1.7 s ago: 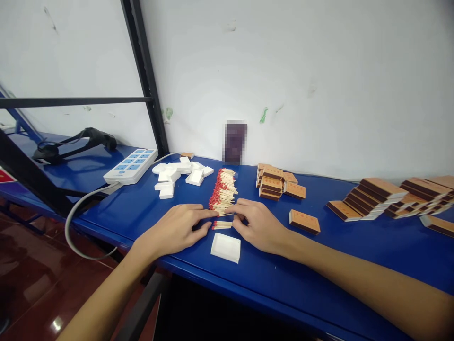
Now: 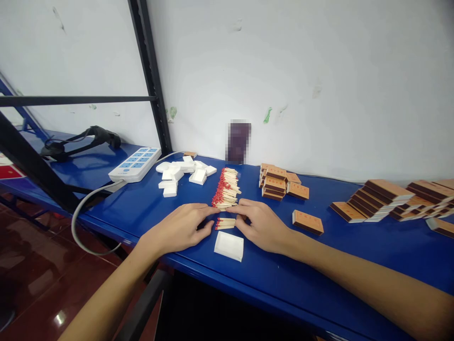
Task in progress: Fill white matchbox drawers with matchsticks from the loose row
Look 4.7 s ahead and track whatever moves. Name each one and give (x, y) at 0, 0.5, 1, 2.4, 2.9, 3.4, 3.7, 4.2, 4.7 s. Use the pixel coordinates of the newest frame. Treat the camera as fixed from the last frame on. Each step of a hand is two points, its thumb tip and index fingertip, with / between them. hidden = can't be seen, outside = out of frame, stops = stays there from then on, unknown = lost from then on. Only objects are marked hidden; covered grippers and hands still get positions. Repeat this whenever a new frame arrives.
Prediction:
left hand: (213, 222)/(227, 212) (213, 221)/(226, 211) (218, 220)/(231, 216) (224, 228)/(228, 217) (224, 225)/(225, 225) (225, 225)/(220, 230) (222, 224)/(221, 227) (222, 222)/(217, 225) (223, 222)/(217, 225)
right hand: (239, 216)/(223, 214) (239, 216)/(224, 214) (241, 216)/(234, 220) (236, 223)/(229, 221) (233, 223)/(228, 225) (231, 225)/(229, 226) (232, 225)/(229, 228) (232, 223)/(235, 226) (233, 222)/(238, 225)

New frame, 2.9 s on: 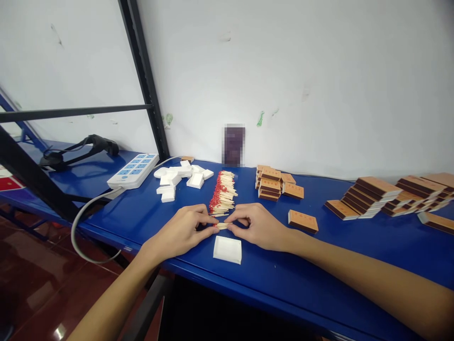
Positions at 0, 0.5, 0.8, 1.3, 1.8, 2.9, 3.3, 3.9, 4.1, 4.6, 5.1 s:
bunch of red-tipped matchsticks: (222, 226) (221, 227) (222, 227) (222, 224) (222, 222) (225, 252) stops
left hand: (220, 227)/(222, 227) (222, 228)/(217, 233) (219, 227)/(218, 230) (219, 224)/(214, 228) (220, 225)/(215, 228) (221, 258)/(220, 256) (219, 258)/(219, 256) (208, 221)/(210, 216) (209, 221)/(208, 217) (205, 216)/(202, 223) (219, 229)/(207, 224)
right hand: (230, 225)/(225, 227) (228, 228)/(226, 229) (229, 227)/(227, 231) (229, 225)/(232, 228) (230, 225)/(235, 227) (238, 251)/(241, 264) (240, 249)/(250, 261) (242, 202)/(238, 200) (246, 203)/(241, 192) (236, 198)/(232, 188) (235, 195)/(231, 192)

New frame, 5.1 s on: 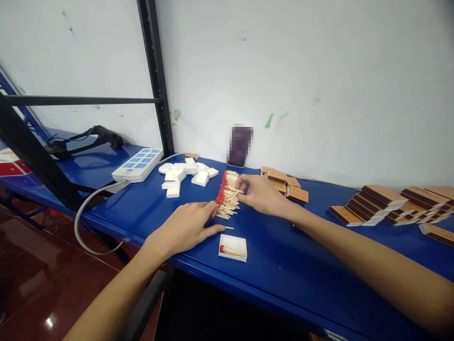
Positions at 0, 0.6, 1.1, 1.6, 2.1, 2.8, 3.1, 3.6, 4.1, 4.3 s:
left hand: (225, 226)/(213, 221) (224, 222)/(211, 220) (224, 221)/(214, 218) (224, 222)/(213, 220) (224, 221)/(212, 221) (223, 222)/(225, 205) (224, 221)/(226, 214) (223, 220)/(221, 211) (222, 220)/(220, 211) (222, 220)/(219, 214)
right hand: (241, 194)/(238, 191) (246, 201)/(239, 197) (248, 195)/(245, 193) (235, 193)/(240, 193) (237, 194)/(240, 195) (245, 209)/(241, 209) (245, 212)/(243, 210) (239, 207)/(243, 207) (238, 199)/(242, 203) (240, 215)/(242, 220)

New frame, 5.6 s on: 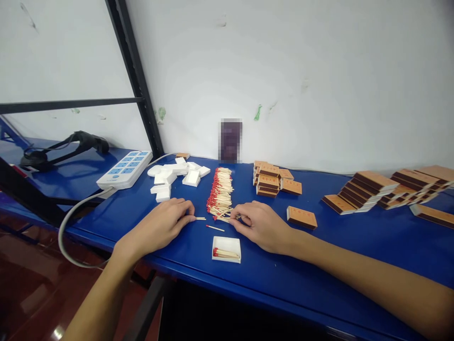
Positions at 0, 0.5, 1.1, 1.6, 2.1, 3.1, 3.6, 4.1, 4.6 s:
left hand: (196, 215)/(192, 221) (194, 217)/(191, 225) (207, 227)/(205, 235) (213, 229)/(208, 230) (215, 228)/(213, 233) (218, 229)/(222, 229) (219, 229)/(221, 230) (217, 228)/(219, 233) (219, 228)/(220, 227)

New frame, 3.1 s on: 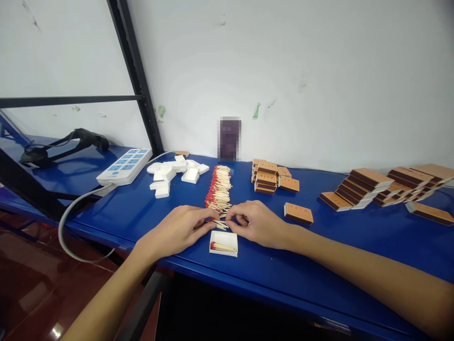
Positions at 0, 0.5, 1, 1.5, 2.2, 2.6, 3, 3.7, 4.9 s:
bunch of red-tipped matchsticks: (221, 224) (221, 225) (221, 225) (221, 225) (222, 224) (221, 224) (221, 223) (224, 220) (225, 238)
left hand: (216, 224)/(219, 224) (217, 224)/(219, 226) (215, 223)/(216, 228) (217, 223)/(218, 222) (216, 223)/(218, 225) (216, 223)/(218, 222) (219, 222)/(215, 225) (222, 219)/(216, 224) (220, 237)/(214, 246)
right hand: (230, 223)/(229, 226) (231, 217)/(229, 220) (235, 218)/(236, 222) (227, 219)/(230, 225) (235, 213)/(235, 215) (228, 220)/(231, 228) (223, 228)/(225, 228) (229, 220)/(232, 226) (236, 243)/(239, 250)

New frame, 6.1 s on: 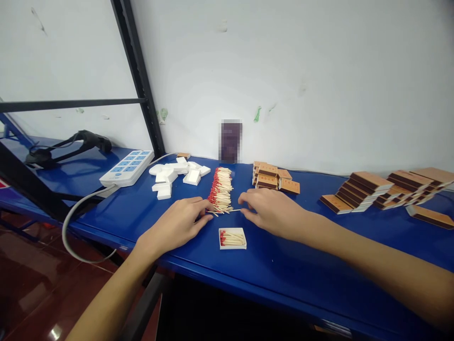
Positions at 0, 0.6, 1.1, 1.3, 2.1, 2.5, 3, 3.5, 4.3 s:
small bunch of red-tipped matchsticks: (221, 210) (223, 216) (220, 216) (220, 216) (223, 219) (224, 217) (220, 218) (222, 221) (214, 215)
left hand: (211, 215)/(213, 216) (210, 214)/(213, 219) (214, 216)/(220, 210) (213, 215)/(223, 210) (212, 214)/(214, 221) (212, 216)/(213, 221) (213, 216)/(218, 215) (213, 213)/(217, 214) (210, 208)/(215, 210)
right hand: (244, 209)/(244, 209) (239, 218)/(245, 222) (230, 217)/(236, 221) (231, 219)/(233, 222) (235, 218)/(237, 220) (237, 214)/(238, 218) (231, 216)/(233, 220) (233, 225)/(234, 227) (219, 218)/(219, 222)

